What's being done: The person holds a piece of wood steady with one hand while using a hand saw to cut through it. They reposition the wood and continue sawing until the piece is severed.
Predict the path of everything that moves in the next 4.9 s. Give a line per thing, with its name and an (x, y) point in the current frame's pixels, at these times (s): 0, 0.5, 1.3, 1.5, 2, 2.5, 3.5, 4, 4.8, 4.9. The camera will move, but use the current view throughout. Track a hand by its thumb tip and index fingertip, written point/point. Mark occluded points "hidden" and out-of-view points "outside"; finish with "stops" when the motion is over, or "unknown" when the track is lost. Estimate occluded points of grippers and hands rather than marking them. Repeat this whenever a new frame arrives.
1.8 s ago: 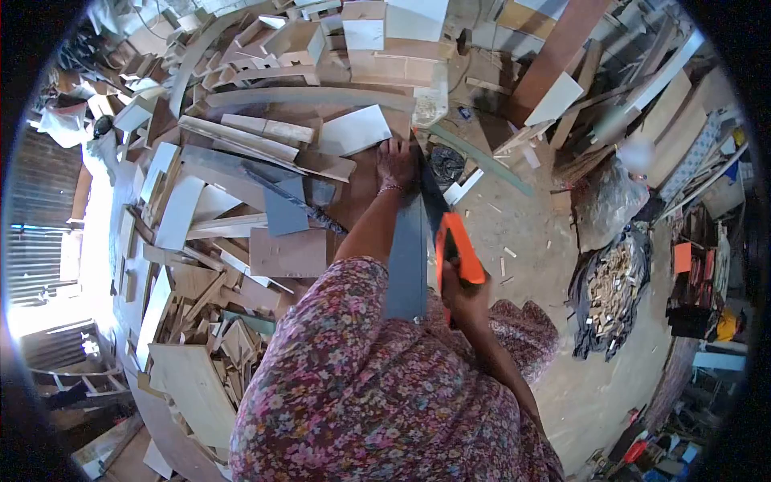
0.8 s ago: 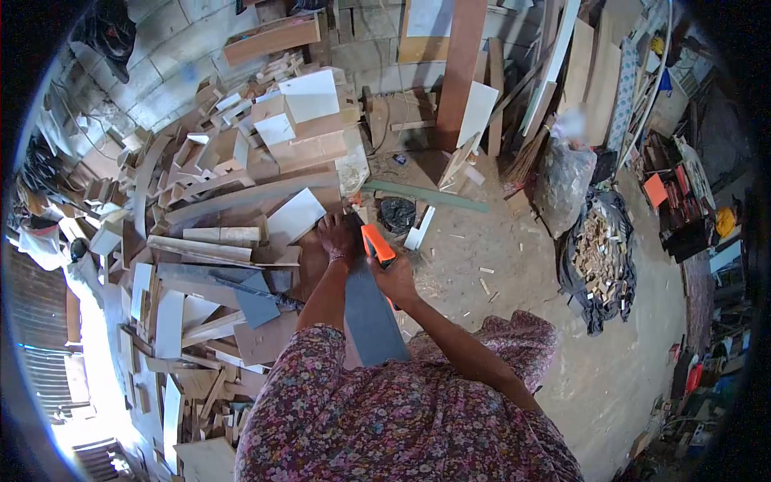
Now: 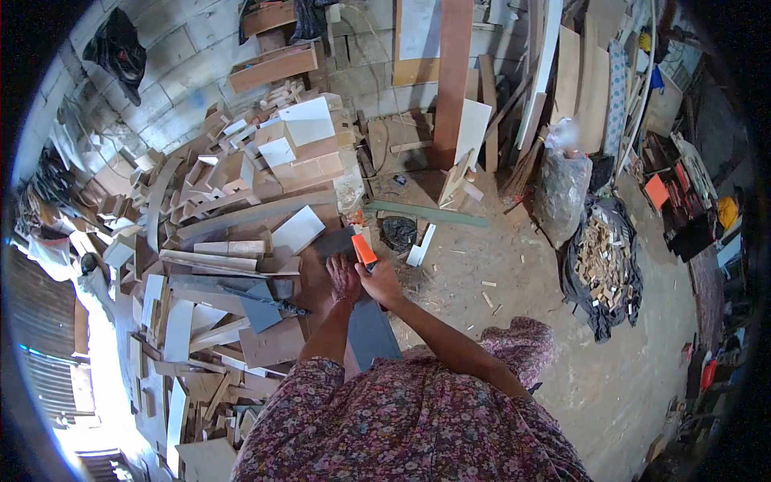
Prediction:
hand saw with orange handle: (360, 247) (362, 246) (366, 263) (360, 243) (357, 252) (356, 251) (362, 245) stops
right hand: (355, 262)/(371, 270) (355, 262)/(370, 266) (365, 287)/(371, 281) (355, 259)/(367, 255) (349, 268)/(368, 271) (349, 269)/(367, 275) (356, 258)/(371, 261) stops

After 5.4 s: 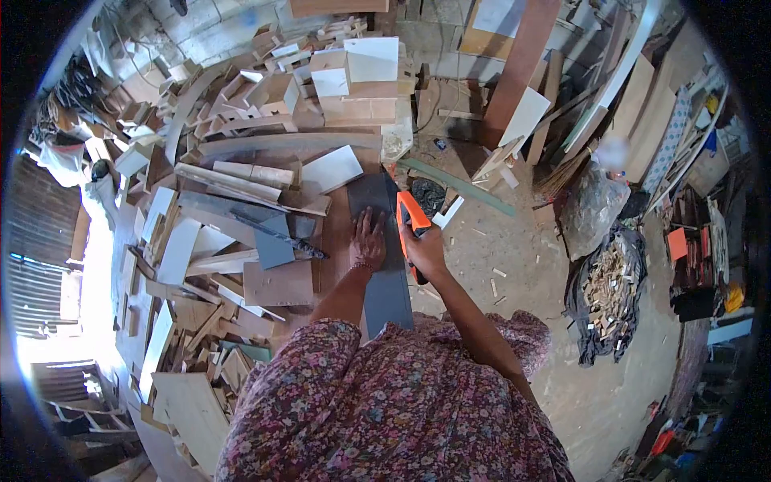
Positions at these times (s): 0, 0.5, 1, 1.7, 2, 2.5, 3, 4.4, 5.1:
hand saw with orange handle: (407, 208) (409, 215) (403, 197) (400, 197) (403, 199) (402, 197) (403, 206) (410, 235) (407, 231)
right hand: (397, 225)/(410, 235) (400, 235)/(408, 241) (391, 213)/(405, 217) (391, 211)/(401, 212) (391, 212)/(397, 222) (392, 210)/(400, 216) (397, 220)/(409, 225) (407, 261)/(414, 262) (400, 256)/(408, 253)

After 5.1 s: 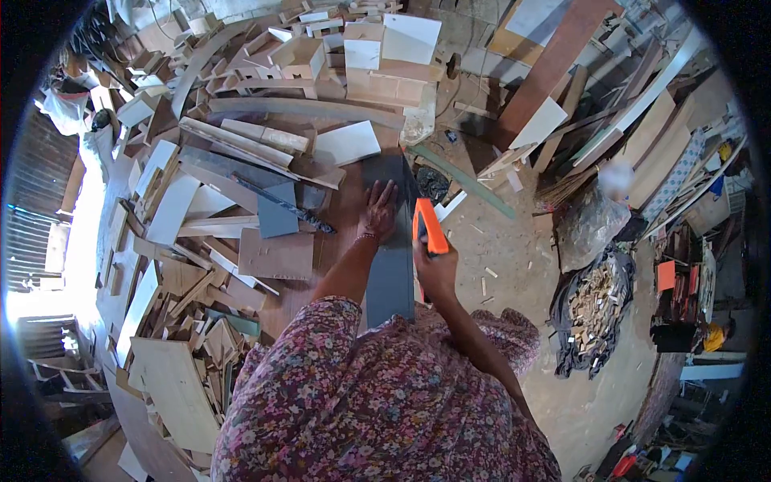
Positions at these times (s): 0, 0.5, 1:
hand saw with orange handle: (424, 218) (421, 198) (420, 213)
right hand: (414, 242)/(421, 241) (411, 212)/(416, 216) (412, 233)/(417, 234)

